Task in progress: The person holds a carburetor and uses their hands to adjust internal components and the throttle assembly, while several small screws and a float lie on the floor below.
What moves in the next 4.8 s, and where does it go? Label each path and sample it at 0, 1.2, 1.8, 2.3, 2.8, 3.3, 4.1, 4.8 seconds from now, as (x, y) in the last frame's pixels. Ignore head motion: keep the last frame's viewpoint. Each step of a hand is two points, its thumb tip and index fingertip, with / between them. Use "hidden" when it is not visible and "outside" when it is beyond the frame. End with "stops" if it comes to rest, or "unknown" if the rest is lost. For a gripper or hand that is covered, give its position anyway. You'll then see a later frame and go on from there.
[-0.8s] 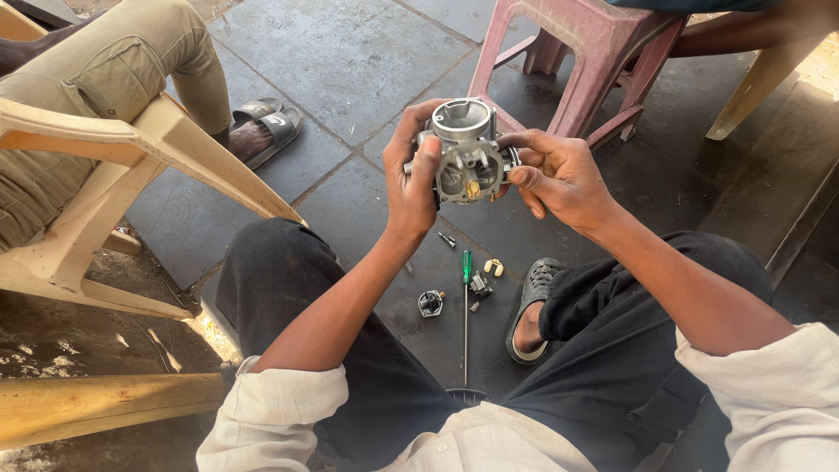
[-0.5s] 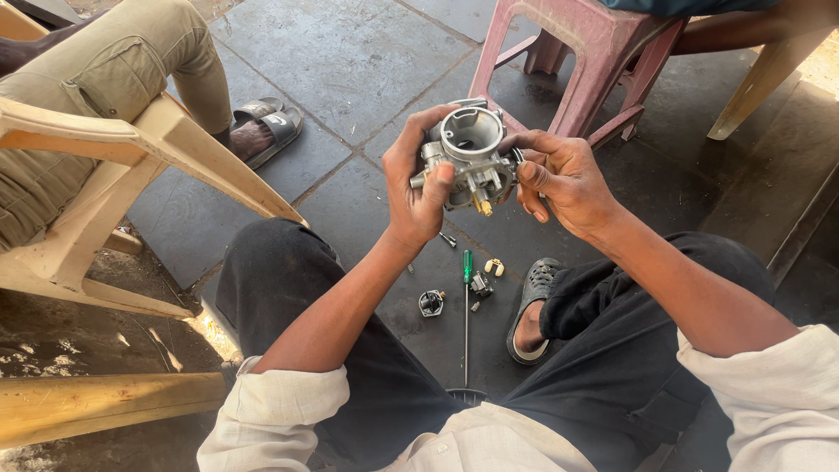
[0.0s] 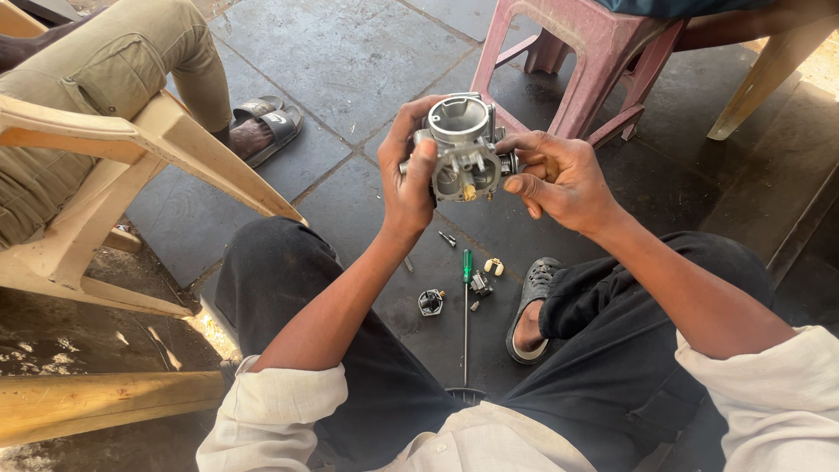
silver metal carburetor: (464, 152) (499, 190) (463, 155) (464, 160) (468, 171) (462, 164) (467, 164) (459, 155)
left hand: (427, 145)/(446, 108) (512, 218)/(503, 156) (421, 128)/(448, 110) (421, 126)/(457, 114) (433, 135)/(464, 125) (424, 133)/(449, 121) (427, 132)/(457, 122) (443, 156)/(446, 116)
right hand: (512, 183)/(496, 150) (526, 147)/(520, 166) (500, 200)/(503, 148) (500, 211)/(527, 160) (502, 218)/(538, 183) (496, 205)/(531, 182) (506, 194)/(545, 189) (516, 172)/(536, 200)

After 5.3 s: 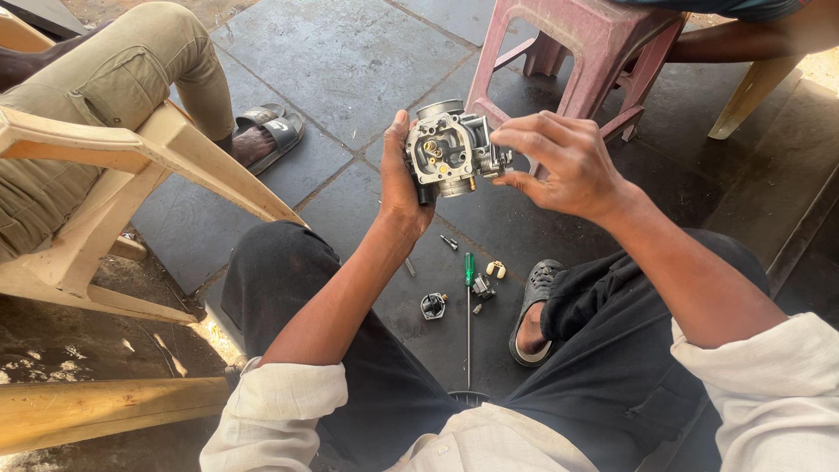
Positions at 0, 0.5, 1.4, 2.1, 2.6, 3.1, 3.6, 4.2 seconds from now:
silver metal carburetor: (450, 148) (450, 159) (451, 161) (458, 161) (459, 170) (456, 158) (464, 169) (460, 156)
left hand: (397, 118)/(440, 122) (408, 124)/(455, 134) (412, 119)/(454, 138) (417, 122)/(459, 142) (430, 129)/(471, 145) (413, 121)/(459, 134) (430, 126)/(471, 143) (407, 126)/(453, 127)
right hand: (490, 185)/(494, 141) (490, 192)/(489, 167) (482, 206)/(506, 184) (488, 211)/(518, 177) (482, 229)/(502, 169) (491, 205)/(515, 153) (489, 227)/(508, 171) (525, 175)/(540, 151)

